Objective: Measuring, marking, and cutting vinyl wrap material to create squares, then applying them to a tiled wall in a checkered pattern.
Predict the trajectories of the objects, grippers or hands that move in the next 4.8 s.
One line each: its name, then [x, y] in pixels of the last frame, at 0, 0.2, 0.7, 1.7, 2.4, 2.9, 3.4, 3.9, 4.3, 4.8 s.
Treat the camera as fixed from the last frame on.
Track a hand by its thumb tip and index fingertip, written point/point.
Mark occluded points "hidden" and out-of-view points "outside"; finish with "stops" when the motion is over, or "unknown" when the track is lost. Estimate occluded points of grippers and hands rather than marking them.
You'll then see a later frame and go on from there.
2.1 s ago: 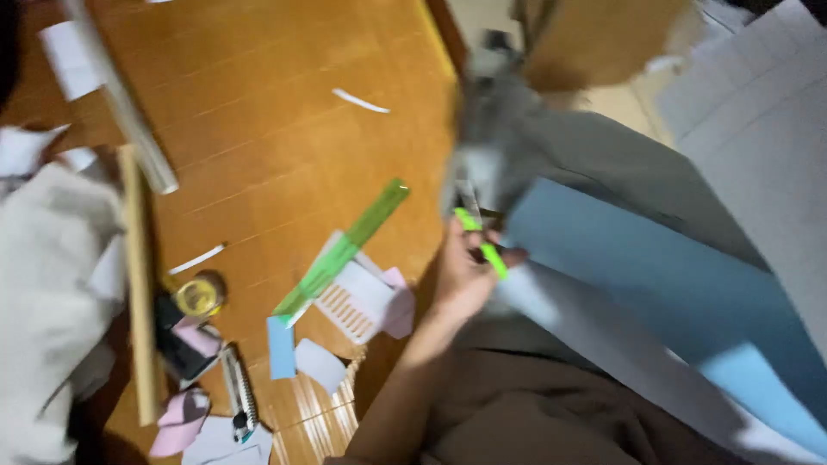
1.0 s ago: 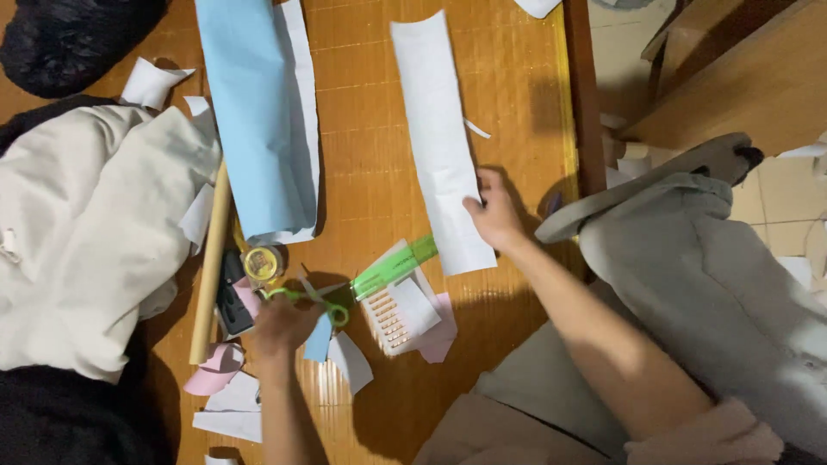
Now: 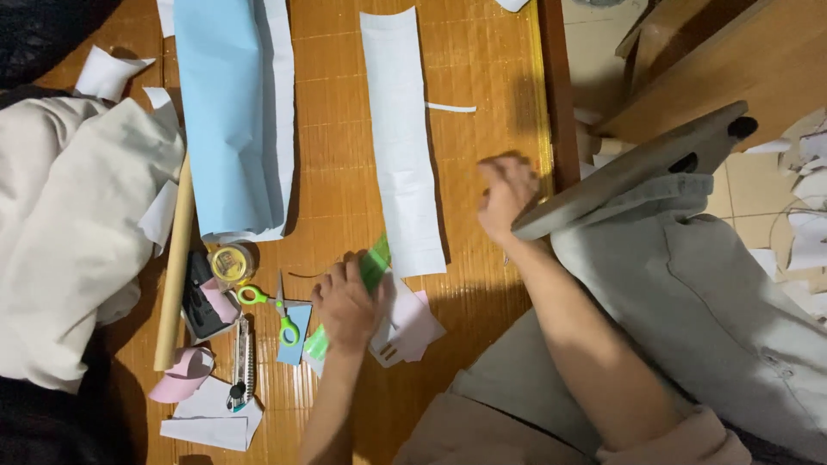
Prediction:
long white vinyl strip: [402, 142] [402, 142] [402, 142] [406, 131] [404, 130] [405, 105] [407, 140] stops
green transparent ruler: [353, 292] [354, 295] [325, 285] [434, 245] [436, 269] [430, 229] [432, 236] [432, 234] [435, 231] [439, 244]
blue ballpoint pen: [520, 227] [517, 235] [489, 191] [450, 198] [468, 187] [480, 178] [487, 164] [471, 171] [466, 187] [467, 181]
left hand: [385, 286]/[355, 267] [398, 267]/[368, 255] [339, 256]/[328, 261] [439, 245]/[417, 188] [439, 277]/[425, 206] [435, 234]/[422, 165] [435, 249]/[426, 181] [439, 250]/[429, 183] [440, 247]/[429, 181] [441, 263]/[431, 198]
right hand: [487, 189]/[480, 169] [500, 196]/[535, 176] [473, 186]/[486, 198] [441, 224]/[436, 189] [462, 178]/[470, 212] [489, 164]/[452, 179] [455, 171]/[464, 162] [473, 169]/[457, 157] [447, 212]/[443, 190] [443, 211]/[441, 180]

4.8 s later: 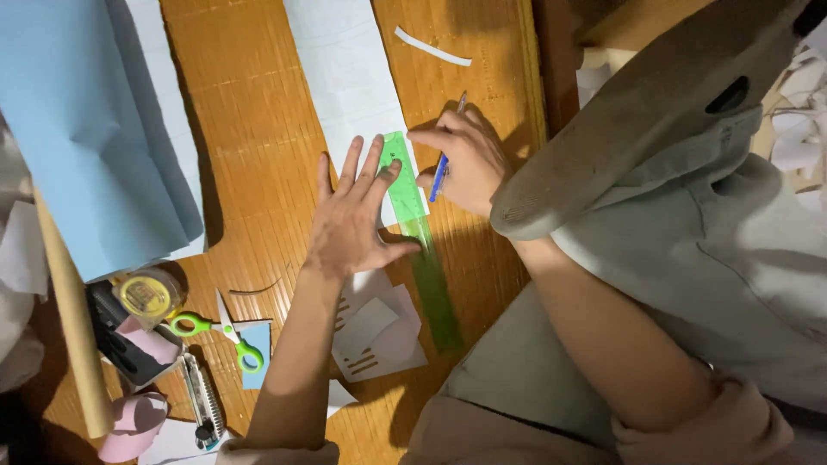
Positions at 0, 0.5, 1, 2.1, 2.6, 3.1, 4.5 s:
long white vinyl strip: [349, 75] [349, 75] [349, 75] [349, 75] [349, 75] [349, 75] [399, 59]
green transparent ruler: [421, 240] [421, 241] [422, 239] [424, 240] [423, 238] [423, 237] [383, 191]
blue ballpoint pen: [447, 150] [449, 151] [450, 149] [475, 121] [478, 125] [472, 131] [445, 146]
left hand: [422, 246]/[399, 165] [426, 253]/[404, 168] [428, 253]/[404, 164] [427, 254]/[405, 164] [424, 254]/[404, 164] [424, 253]/[404, 162] [375, 203]/[323, 138]
right hand: [416, 180]/[407, 138] [423, 176]/[410, 139] [421, 178]/[412, 138] [442, 107]/[437, 108] [422, 134]/[431, 128] [422, 136]/[430, 134] [452, 154]/[428, 136]

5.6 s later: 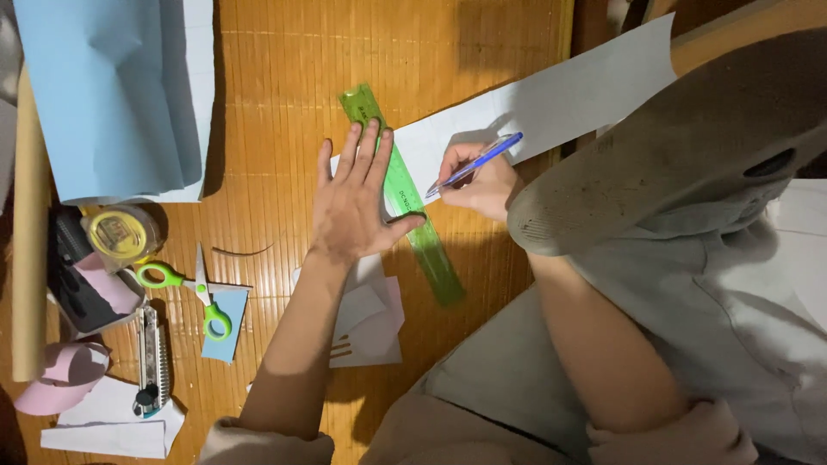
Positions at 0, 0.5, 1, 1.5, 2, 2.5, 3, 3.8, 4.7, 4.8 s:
blue ballpoint pen: [474, 164] [469, 171] [469, 173] [468, 171] [467, 170] [455, 135] [454, 127] [462, 129] [442, 179] [450, 198]
right hand: [441, 198]/[443, 183] [441, 205]/[442, 190] [438, 206]/[438, 192] [436, 207]/[440, 194] [435, 201]/[437, 191] [421, 169]/[420, 153] [420, 158]/[419, 140] [419, 135]/[427, 122] [415, 166]/[411, 157] [420, 186]/[419, 178]

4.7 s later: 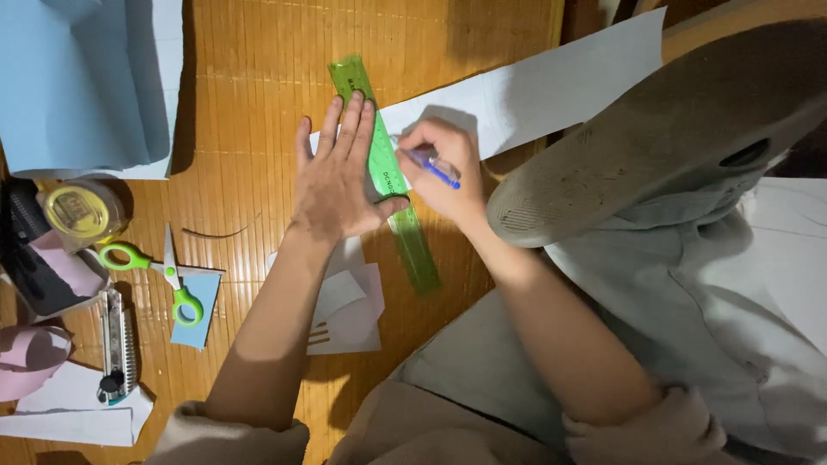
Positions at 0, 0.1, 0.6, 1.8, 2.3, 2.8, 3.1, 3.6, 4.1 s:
green-handled scissors: [167, 273] [167, 273] [167, 273] [169, 270] [196, 254] [443, 307] [548, 383] [590, 388] [594, 394]
long white vinyl strip: [499, 106] [499, 106] [499, 106] [471, 200] outside outside [720, 433] [725, 431] [732, 424]
green transparent ruler: [385, 174] [388, 176] [366, 183] [270, 220] stops
blue ballpoint pen: [428, 164] [436, 185] [432, 123] [424, 32] stops
left hand: [409, 201]/[371, 105] [409, 201]/[371, 105] [389, 201]/[370, 110] [189, 301]/[135, 245] [180, 270]/[208, 253] [428, 324]/[443, 326] [490, 394]/[480, 397] [508, 387]/[504, 405] [504, 395]/[493, 410]
right hand: [400, 149]/[396, 139] [405, 170]/[404, 162] [439, 121]/[429, 110] [386, 198]/[382, 180] outside outside [703, 361]/[735, 273] [706, 363]/[733, 256] [709, 363]/[739, 254]

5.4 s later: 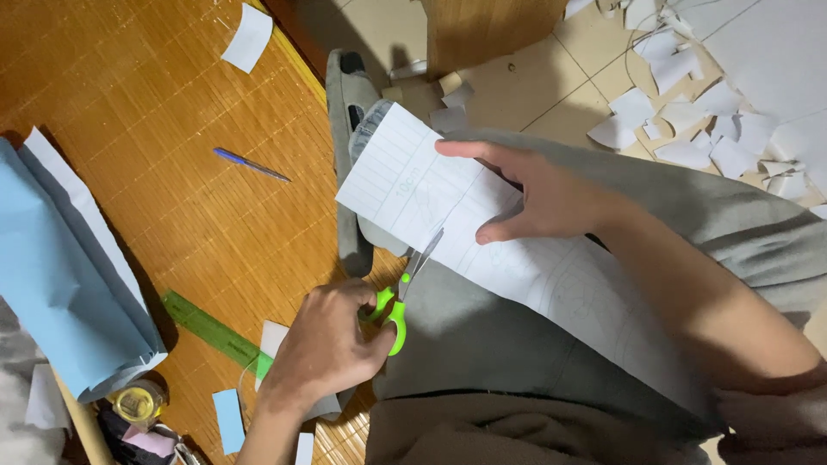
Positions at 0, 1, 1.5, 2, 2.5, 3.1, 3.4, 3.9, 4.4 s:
green-handled scissors: [402, 287] [399, 286] [406, 276] [413, 265] [415, 261] [416, 256] [416, 253] [422, 246] [427, 239]
left hand: [390, 329]/[364, 341] [379, 323]/[364, 338] [385, 312]/[363, 323] [392, 304]/[370, 320] [393, 299]/[374, 309] [394, 289]/[374, 300] [394, 284]/[380, 293] [400, 275]/[390, 287] [406, 269]/[396, 278]
right hand: [482, 237]/[439, 149] [483, 238]/[440, 148] [486, 239]/[442, 147] [480, 226]/[443, 147] [479, 218]/[444, 145] stops

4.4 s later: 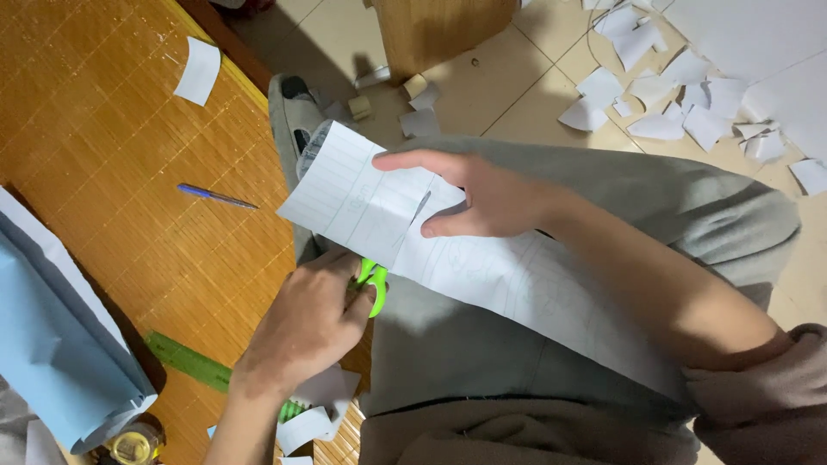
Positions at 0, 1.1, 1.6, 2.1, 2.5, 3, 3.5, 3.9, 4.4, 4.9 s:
green-handled scissors: [385, 254] [395, 242] [397, 238] [337, 274] [390, 242] [314, 274] [270, 234] [219, 302] [227, 317] [216, 318]
long white vinyl strip: [491, 265] [489, 259] [492, 258] [538, 297] stops
white vinyl square: hidden hidden hidden [375, 144] [389, 138] [380, 139] [315, 186] [235, 270] [277, 306] [277, 306]
left hand: [366, 288]/[358, 298] [375, 272]/[365, 301] [378, 258]/[370, 286] [362, 301]/[373, 295] [403, 270]/[411, 268] [347, 292]/[357, 285] [298, 266]/[295, 250] [235, 324]/[230, 323] [231, 341]/[228, 343] [233, 342]/[196, 350]
right hand: [425, 231]/[378, 166] [425, 229]/[381, 156] [425, 229]/[381, 155] [419, 199]/[409, 130] [420, 196]/[416, 121] [415, 212]/[399, 122] [420, 417]/[363, 288] [548, 445]/[552, 389] [542, 253]/[559, 220] [518, 268]/[489, 185]

